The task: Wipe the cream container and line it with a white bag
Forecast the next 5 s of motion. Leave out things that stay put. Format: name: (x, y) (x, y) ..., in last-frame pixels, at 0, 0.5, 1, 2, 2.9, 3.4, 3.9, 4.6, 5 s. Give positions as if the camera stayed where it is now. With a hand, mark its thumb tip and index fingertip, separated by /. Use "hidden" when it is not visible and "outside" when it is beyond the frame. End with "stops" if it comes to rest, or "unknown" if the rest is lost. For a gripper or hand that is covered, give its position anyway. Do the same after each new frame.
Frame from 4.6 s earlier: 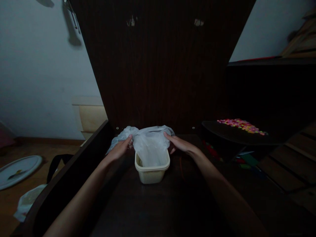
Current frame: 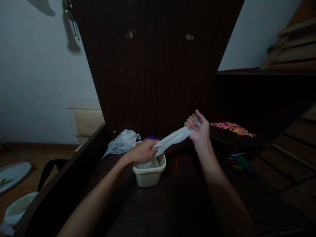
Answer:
white plastic bag: (162, 147) (159, 146) (159, 151) (160, 164) (156, 151) (154, 149) (151, 151) (149, 152) (152, 153)
left hand: (156, 151)/(161, 153) (160, 142)/(161, 146) (156, 145)/(158, 141) (166, 154)/(164, 151) (158, 163)/(166, 160) (164, 167)/(157, 174) (148, 153)/(151, 144) (149, 140)/(155, 142) (155, 149)/(160, 146)
right hand: (195, 110)/(198, 119) (172, 136)/(170, 113) (164, 139)/(149, 127) (152, 136)/(145, 131) (162, 146)/(160, 133) (157, 143)/(158, 135) (156, 145)/(159, 139) (151, 154)/(155, 146) (154, 151)/(156, 145)

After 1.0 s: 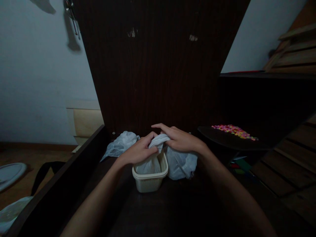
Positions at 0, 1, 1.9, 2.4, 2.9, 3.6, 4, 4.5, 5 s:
white plastic bag: (160, 155) (162, 170) (158, 155) (156, 153) (153, 156) (150, 156) (153, 157) (153, 156) (154, 152)
left hand: (157, 149)/(159, 144) (169, 159)/(165, 156) (160, 169)/(168, 166) (166, 173)/(159, 181) (150, 158)/(152, 148) (150, 143)/(157, 146) (156, 153)/(161, 150) (157, 149)/(156, 147) (153, 142)/(151, 142)
right hand: (166, 142)/(150, 130) (154, 140)/(146, 134) (164, 150)/(162, 137) (159, 148)/(160, 139) (158, 150)/(160, 142) (152, 159)/(157, 150) (155, 156)/(157, 149) (158, 147)/(159, 144) (157, 151)/(157, 143)

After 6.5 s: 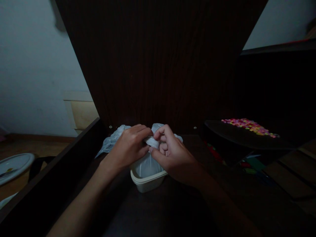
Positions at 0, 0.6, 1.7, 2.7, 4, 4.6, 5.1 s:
left hand: (150, 142)/(151, 142) (149, 143)/(154, 136) (153, 148)/(154, 139) (149, 143)/(153, 140) (150, 140)/(153, 138) (150, 141)/(156, 144) (151, 142)/(155, 145)
right hand: (153, 150)/(156, 141) (155, 150)/(154, 138) (158, 144)/(153, 133) (157, 147)/(154, 133) (157, 145)/(153, 145) (158, 142)/(157, 134) (157, 142)/(156, 134)

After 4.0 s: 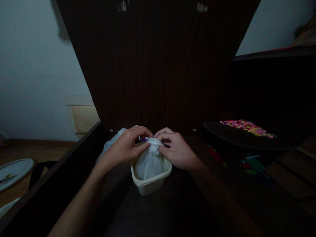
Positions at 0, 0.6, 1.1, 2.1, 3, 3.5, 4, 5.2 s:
left hand: (150, 143)/(153, 141) (151, 144)/(156, 146) (151, 144)/(155, 147) (152, 144)/(153, 142) (149, 145)/(151, 143) (153, 143)/(151, 137) (154, 144)/(153, 133) (159, 148)/(151, 142)
right hand: (157, 147)/(154, 148) (158, 145)/(157, 136) (158, 145)/(156, 137) (159, 146)/(163, 138) (155, 151)/(157, 140) (155, 146)/(157, 137) (154, 142)/(155, 141) (155, 138)/(153, 139)

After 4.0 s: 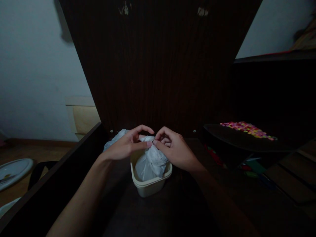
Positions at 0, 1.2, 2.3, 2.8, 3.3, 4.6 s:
left hand: (155, 146)/(153, 135) (160, 149)/(151, 143) (158, 150)/(157, 148) (160, 155)/(160, 153) (162, 163)/(160, 144) (154, 192)/(147, 127)
right hand: (154, 143)/(156, 142) (156, 139)/(154, 140) (154, 145)/(156, 141) (158, 139)/(161, 142) (157, 142)/(154, 144) (182, 113)/(194, 111)

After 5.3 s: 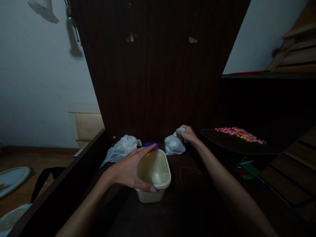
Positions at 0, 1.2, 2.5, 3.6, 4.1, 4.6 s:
cream plastic container: (154, 176) (152, 176) (158, 189) (157, 181) (150, 177) (157, 174)
purple cloth: (151, 145) (151, 145) (148, 147) (162, 136) (162, 166) (152, 186)
left hand: (153, 193)/(155, 145) (136, 200)/(139, 154) (148, 220)/(145, 165) (151, 207)/(143, 161) (153, 187)/(145, 154) (154, 192)/(144, 157)
right hand: (178, 132)/(179, 131) (171, 140)/(177, 133) (148, 149)/(151, 148) (165, 134)/(165, 130) (164, 152)/(159, 148) (154, 183)/(149, 169)

